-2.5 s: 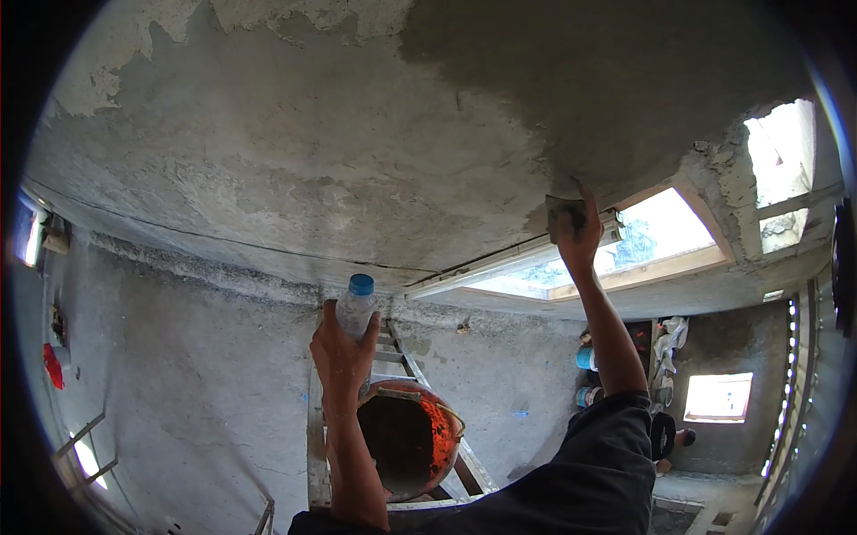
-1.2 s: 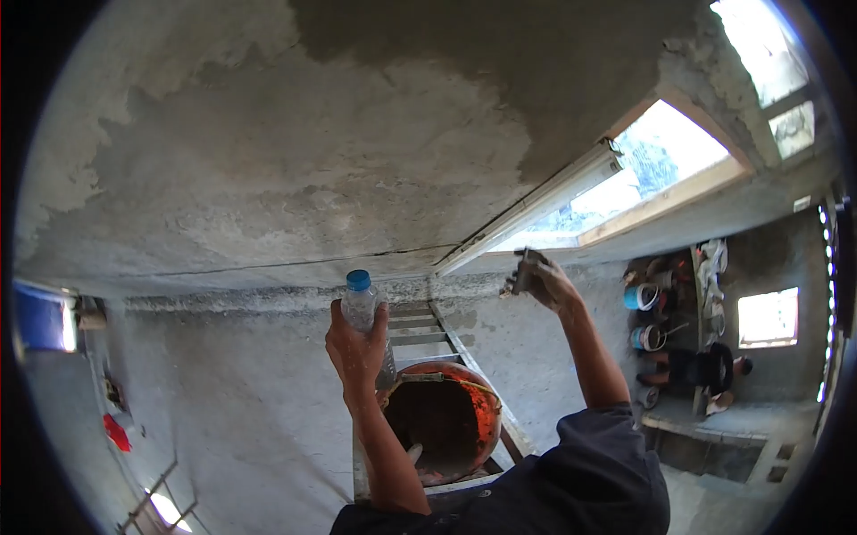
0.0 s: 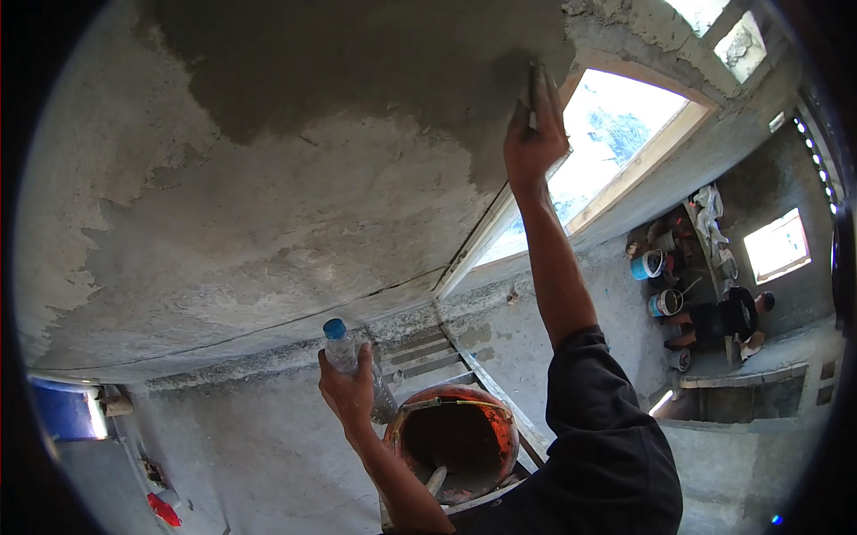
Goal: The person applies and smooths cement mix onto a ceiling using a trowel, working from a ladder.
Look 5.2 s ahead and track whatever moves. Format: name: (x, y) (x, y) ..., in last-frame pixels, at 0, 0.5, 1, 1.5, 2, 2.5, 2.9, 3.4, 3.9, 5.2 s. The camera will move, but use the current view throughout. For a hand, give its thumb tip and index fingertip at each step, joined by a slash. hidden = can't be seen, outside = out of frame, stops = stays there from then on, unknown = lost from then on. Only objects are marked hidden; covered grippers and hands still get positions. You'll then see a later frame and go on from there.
cement-covered smoothing sponge: (532, 96) (504, 98) (477, 108) (486, 115) (491, 131) (489, 128) (486, 132) (462, 141) (477, 149) (469, 193)
right hand: (524, 99)/(534, 73) (494, 120)/(501, 84) (473, 130)/(473, 92) (481, 142)/(469, 113) (484, 153)/(474, 122) (484, 151)/(474, 122) (487, 145)/(474, 113) (473, 168)/(453, 140) (492, 163)/(469, 150) (485, 205)/(464, 197)

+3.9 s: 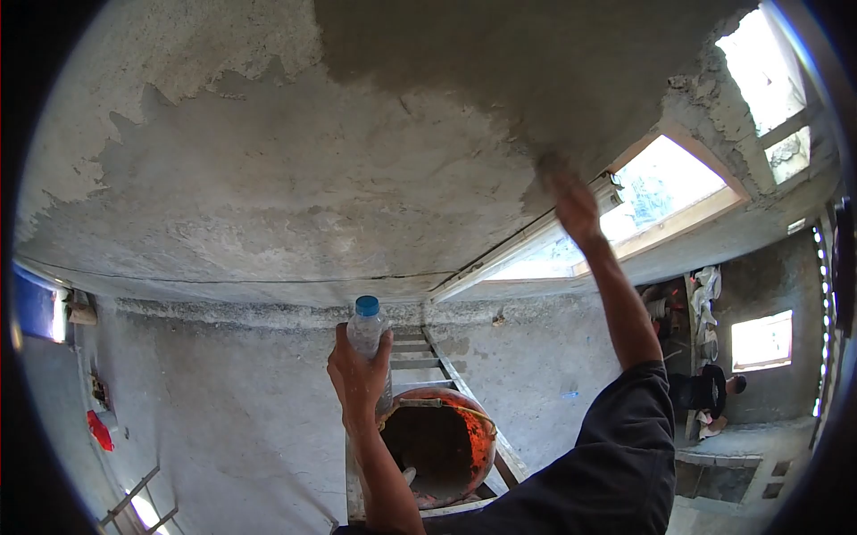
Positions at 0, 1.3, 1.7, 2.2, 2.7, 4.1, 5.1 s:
clear plastic bottle with blue cap: (366, 334) (364, 333) (353, 336) (480, 444) (517, 429) (329, 488) (361, 488)
cement-covered smoothing sponge: (550, 173) (517, 210) (537, 371) (492, 397) (520, 394) (538, 429) (538, 188)
left hand: (387, 334)/(359, 332) (387, 336)/(358, 334) (385, 335)/(353, 327) (483, 472)/(463, 422) (503, 430)/(516, 417) (350, 474)/(308, 471) (373, 485)/(345, 485)
right hand: (558, 190)/(546, 171) (527, 226)/(512, 212) (540, 360)/(538, 353) (507, 391)/(495, 386) (526, 389)/(516, 385) (530, 423)/(532, 417) (537, 205)/(545, 179)

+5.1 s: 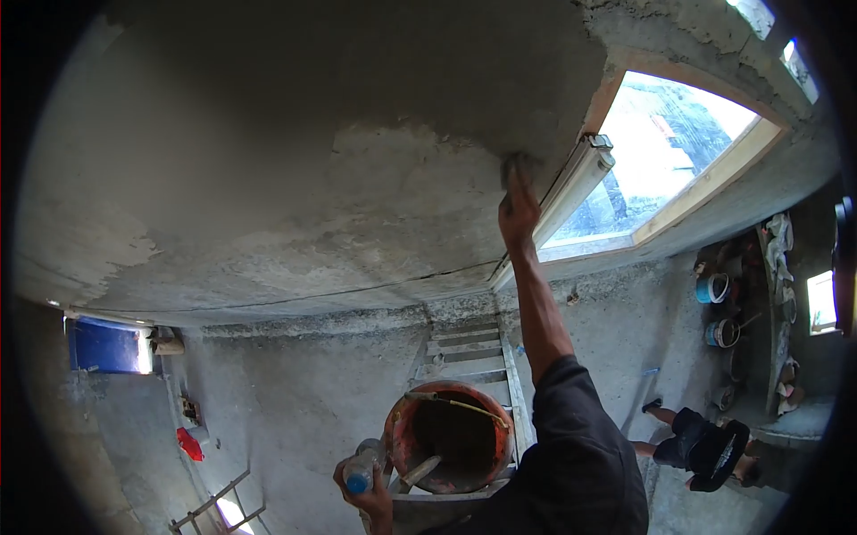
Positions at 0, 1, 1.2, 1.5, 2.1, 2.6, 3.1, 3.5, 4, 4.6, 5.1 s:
cement-covered smoothing sponge: (514, 173) (520, 180) (555, 137) (527, 173) (540, 125) (541, 129) (541, 132) (560, 139) (543, 194) (557, 154) (585, 114)
right hand: (520, 190)/(516, 162) (532, 194)/(526, 164) (544, 163)/(553, 131) (524, 188)/(527, 157) (541, 154)/(539, 127) (542, 158)/(539, 129) (530, 149)/(545, 122) (552, 151)/(565, 128) (550, 181)/(543, 175) (554, 133)/(548, 144) (576, 91)/(561, 89)

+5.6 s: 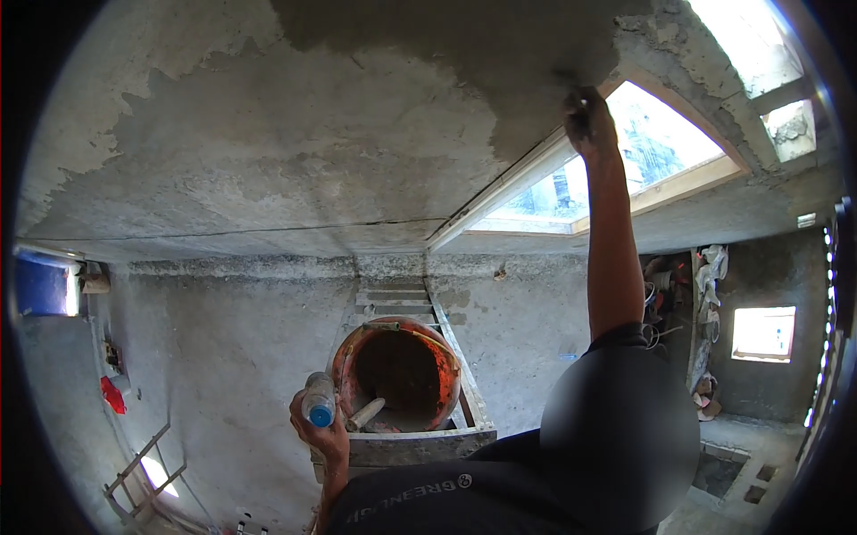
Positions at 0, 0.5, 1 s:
right hand: (580, 87)/(572, 84) (582, 93)/(568, 88) (578, 117)/(589, 102)

